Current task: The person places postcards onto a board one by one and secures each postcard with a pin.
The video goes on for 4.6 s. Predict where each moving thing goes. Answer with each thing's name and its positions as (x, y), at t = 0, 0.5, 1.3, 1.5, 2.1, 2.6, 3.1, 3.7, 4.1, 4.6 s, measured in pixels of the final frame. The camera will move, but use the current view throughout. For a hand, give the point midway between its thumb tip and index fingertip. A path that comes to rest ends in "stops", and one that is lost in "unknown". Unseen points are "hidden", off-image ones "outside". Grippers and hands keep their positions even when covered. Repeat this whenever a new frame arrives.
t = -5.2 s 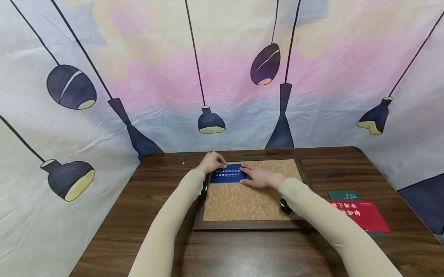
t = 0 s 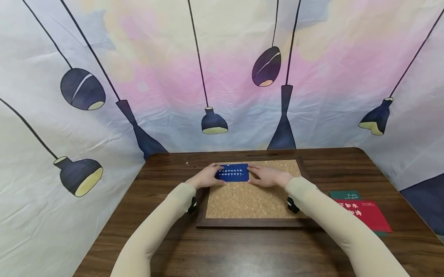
right hand: (242, 175) (255, 173) (318, 160) (337, 160) (364, 173) (362, 190) (362, 202) stops

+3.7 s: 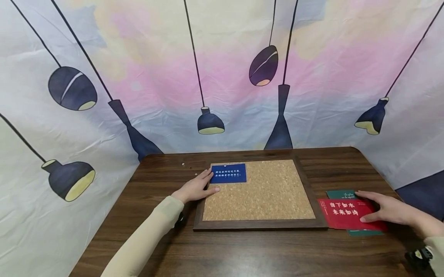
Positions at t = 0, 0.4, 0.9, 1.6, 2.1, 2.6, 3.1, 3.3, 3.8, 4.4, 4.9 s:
red postcard with two lines of white characters: (355, 215) (356, 212) (356, 211) (360, 210) (357, 197) (346, 173) (317, 161) (303, 160) (270, 159) (251, 176) (243, 182)
right hand: (356, 205) (356, 204) (357, 205) (362, 198) (362, 185) (351, 162) (320, 150) (306, 148) (274, 147) (253, 162) (245, 170)

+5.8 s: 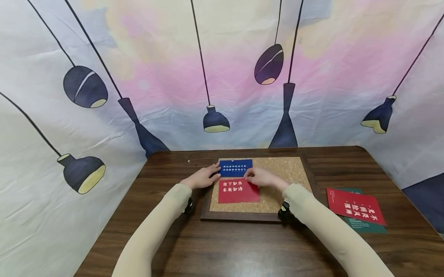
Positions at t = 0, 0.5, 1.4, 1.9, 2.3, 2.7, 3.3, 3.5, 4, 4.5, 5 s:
right hand: (239, 180) (238, 181) (244, 185) (244, 189) (244, 196) (245, 199) (247, 202) stops

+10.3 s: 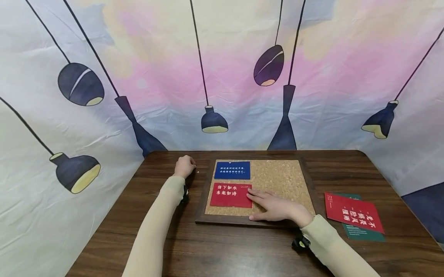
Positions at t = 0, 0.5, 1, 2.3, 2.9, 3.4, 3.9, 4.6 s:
small metal pushpin: (195, 165) (196, 166) (195, 165) (199, 162) (198, 163) (199, 162) (204, 160) (215, 162)
left hand: (189, 166) (190, 166) (189, 165) (193, 161) (193, 163) (192, 161) (197, 159) (208, 163)

